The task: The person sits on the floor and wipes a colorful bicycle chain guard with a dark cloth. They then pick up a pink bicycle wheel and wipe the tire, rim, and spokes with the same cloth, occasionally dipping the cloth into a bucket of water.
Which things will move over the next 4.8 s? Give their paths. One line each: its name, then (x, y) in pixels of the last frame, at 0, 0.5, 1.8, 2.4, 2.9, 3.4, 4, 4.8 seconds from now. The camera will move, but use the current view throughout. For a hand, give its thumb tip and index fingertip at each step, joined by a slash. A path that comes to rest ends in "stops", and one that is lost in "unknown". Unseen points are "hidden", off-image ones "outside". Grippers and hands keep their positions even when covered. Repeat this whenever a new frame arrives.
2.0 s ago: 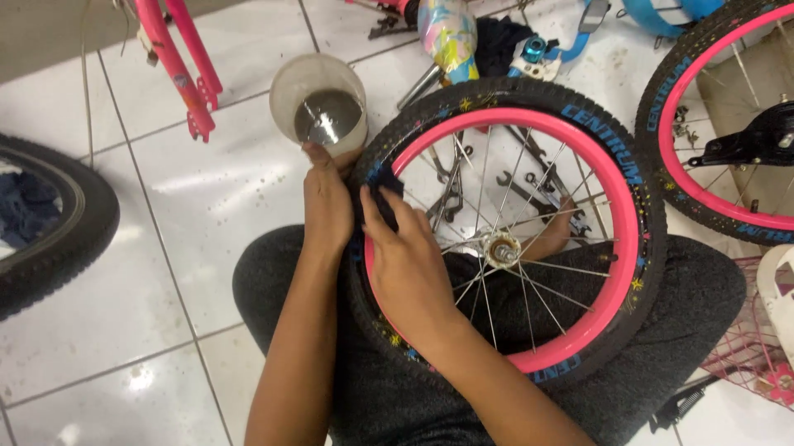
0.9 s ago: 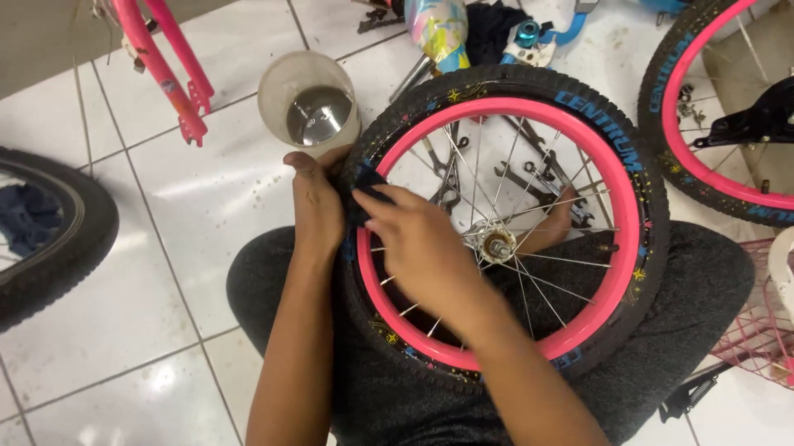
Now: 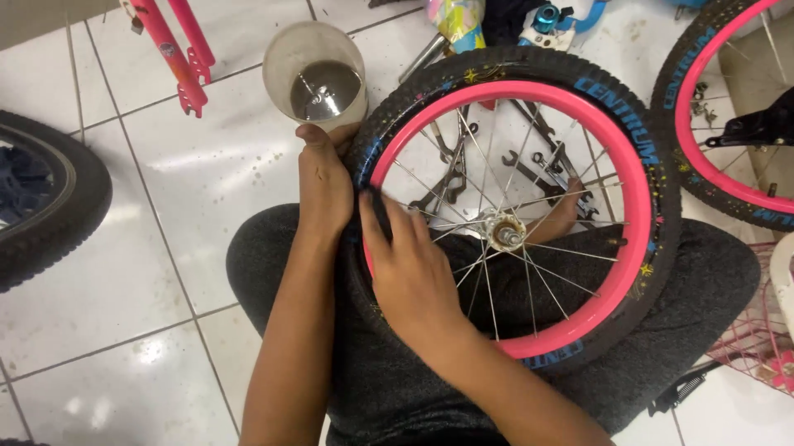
pink-rimmed bicycle wheel with silver hub: (506, 224) (510, 224) (506, 235) (495, 233) (496, 217) (504, 216) (496, 212) (506, 211)
small dark scrubbing cloth: (378, 211) (396, 177) (521, 76) (660, 181) (529, 361) (450, 344) (394, 309) (438, 313)
left hand: (289, 124)/(372, 118) (307, 126)/(370, 129) (301, 128)/(366, 130) (344, 126)/(366, 143) (357, 117)/(367, 156) (350, 118)/(359, 145) (302, 125)/(364, 120) (338, 112)/(366, 124)
right hand: (384, 240)/(357, 187) (389, 213)/(384, 170) (521, 107)/(518, 66) (652, 200)/(661, 167) (529, 385)/(525, 353) (449, 368)/(448, 337) (388, 324)/(385, 299) (437, 328)/(433, 302)

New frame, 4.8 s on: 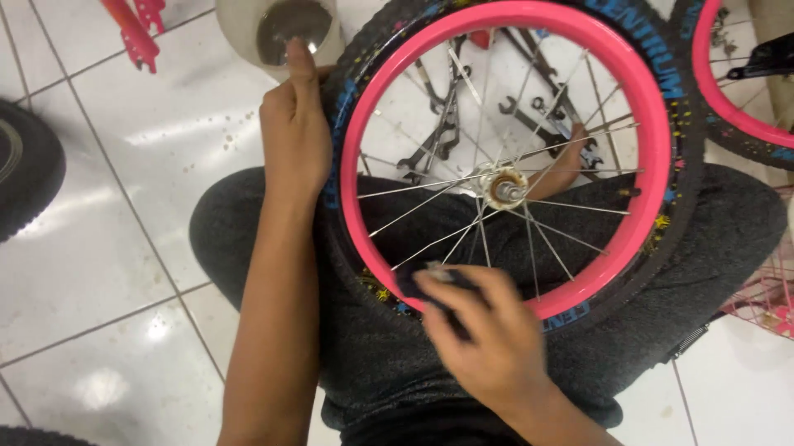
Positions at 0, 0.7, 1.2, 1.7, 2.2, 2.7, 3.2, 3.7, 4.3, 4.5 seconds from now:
small dark scrubbing cloth: (432, 287) (541, 235) (525, 227) (531, 227) (557, 191) (549, 170) (552, 191) (555, 199) (542, 182) (579, 180)
left hand: (296, 52)/(340, 73) (316, 52)/(340, 79) (335, 50)/(330, 77) (325, 48)/(331, 121) (322, 52)/(329, 121) (325, 52)/(329, 85) (332, 57)/(331, 82) (334, 51)/(333, 84) (331, 63)/(330, 91) (329, 59)/(332, 90)
right hand: (432, 303)/(425, 275) (524, 243)/(532, 213) (519, 235)/(523, 206) (523, 235)/(518, 197) (546, 211)/(541, 168) (546, 196)/(522, 161) (550, 211)/(538, 172) (547, 227)/(541, 190) (542, 210)/(526, 175) (577, 193)/(567, 161)

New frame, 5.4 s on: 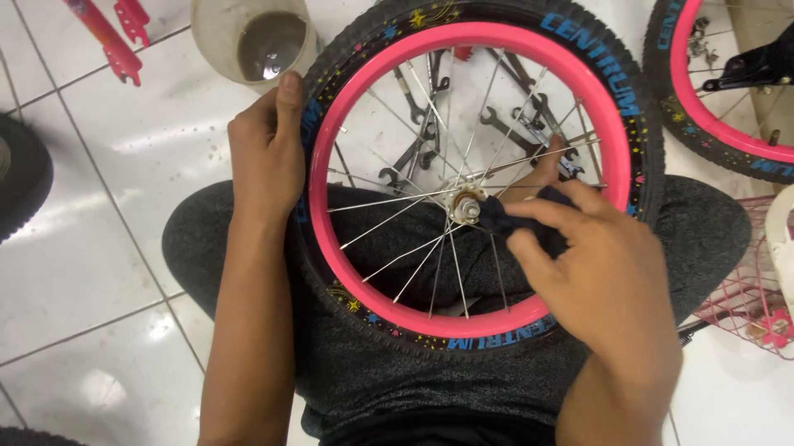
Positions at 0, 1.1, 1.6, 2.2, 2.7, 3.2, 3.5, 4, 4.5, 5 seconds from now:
pink-rimmed bicycle wheel with silver hub: (469, 187) (467, 190) (459, 189) (461, 197) (469, 187) (449, 182) (455, 193) (464, 207) (476, 205) (453, 191)
small dark scrubbing cloth: (521, 217) (523, 273) (388, 293) (433, 332) (439, 328) (529, 319) (549, 309) (590, 120) (396, 65) (335, 167)
left hand: (291, 77)/(303, 95) (290, 81)/(309, 115) (298, 92)/(307, 102) (309, 104)/(302, 94) (314, 91)/(307, 88) (305, 79)/(305, 123) (315, 99)/(321, 133) (317, 103)/(312, 119) (277, 101)/(323, 117) (201, 93)/(301, 98)
right hand: (518, 237)/(514, 209) (507, 289)/(506, 250) (358, 318)/(350, 286) (412, 354)/(402, 334) (428, 347)/(423, 325) (551, 345)/(534, 310) (574, 313)/(569, 287) (611, 129)/(622, 109) (368, 84)/(369, 69) (317, 180)/(307, 163)

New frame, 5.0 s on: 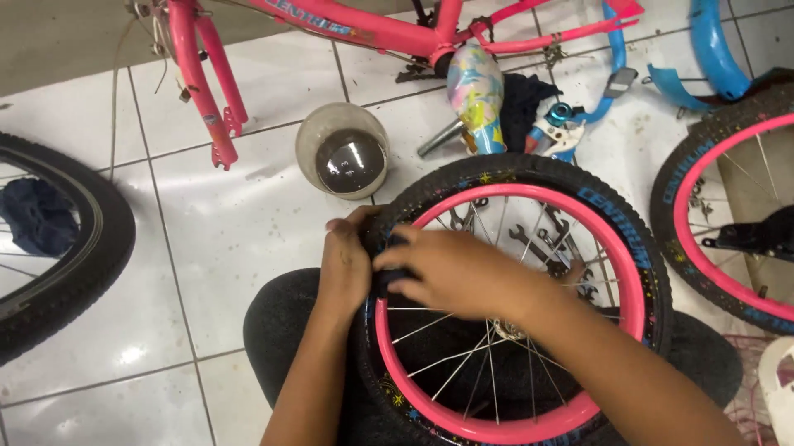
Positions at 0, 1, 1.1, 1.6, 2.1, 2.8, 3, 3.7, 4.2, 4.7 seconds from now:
pink-rimmed bicycle wheel with silver hub: (509, 316) (500, 301) (497, 306) (513, 316) (497, 321) (514, 314) (514, 323) (501, 334) (493, 323) (499, 318)
small dark scrubbing cloth: (392, 258) (347, 166) (356, 161) (364, 165) stops
larger navy rag: (524, 105) (524, 105) (524, 105) (524, 105) (524, 105) (524, 105) (546, 113) (568, 215) (607, 260) (499, 180)
left hand: (328, 209)/(387, 209) (388, 207)/(388, 225) (391, 209)/(387, 223) (422, 227)/(393, 219) (425, 233)/(394, 229) (425, 243)/(391, 238) (425, 242)/(396, 242) (424, 248)/(391, 237) (390, 214)/(391, 236) (373, 221)/(389, 246)
right hand: (398, 286)/(386, 266) (361, 169)/(343, 154) (377, 167)/(361, 156) (564, 190)/(551, 179) (574, 165)/(551, 173) (535, 146)/(540, 131) (539, 121)/(547, 113) (573, 231)/(579, 183) (621, 276)/(618, 238) (481, 202)/(491, 169)

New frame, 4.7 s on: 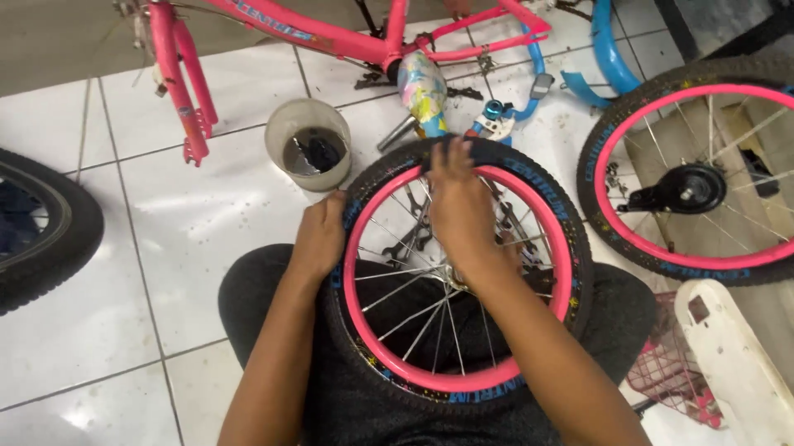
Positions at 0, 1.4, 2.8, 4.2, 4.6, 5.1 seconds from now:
pink-rimmed bicycle wheel with silver hub: (457, 276) (460, 261) (452, 259) (464, 260) (460, 261) (460, 255)
larger navy rag: (449, 156) (375, 188) (567, 322) (421, 371) (364, 334) (377, 334)
left hand: (337, 193)/(354, 220) (334, 184)/(354, 190) (362, 185)/(361, 212) (359, 189)/(356, 192) (356, 190)/(356, 186) (339, 187)/(358, 211)
right hand: (434, 175)/(441, 145) (396, 194)/(379, 197) (578, 327)/(574, 321) (422, 390)/(421, 367) (371, 346)/(363, 330) (380, 345)/(377, 326)

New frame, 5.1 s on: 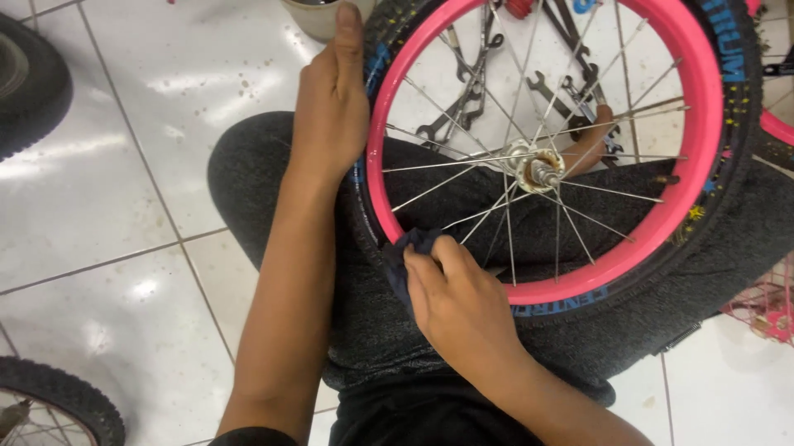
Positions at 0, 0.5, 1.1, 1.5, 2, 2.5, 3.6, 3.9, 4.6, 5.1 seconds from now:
larger navy rag: (412, 260) (363, 192) (380, 132) (380, 99) (438, 16) (391, 128) (390, 197) (425, 261) (568, 181) (604, 214)
left hand: (346, 29)/(380, 85) (298, 17)/(382, 39) (278, 26)/(375, 26) (272, 37)/(376, 35) (291, 26)/(378, 35) (284, 33)/(374, 38) (296, 26)/(376, 31) (319, 27)/(375, 33) (342, 16)/(377, 41) (347, 14)/(377, 35)
right hand: (415, 272)/(411, 250) (377, 186)/(381, 176) (375, 130)/(383, 135) (388, 82)/(399, 78) (421, 21)/outside (398, 155)/(404, 80) (394, 220)/(382, 190) (440, 309)/(421, 258) (549, 221)/(552, 198) (602, 245)/(601, 201)

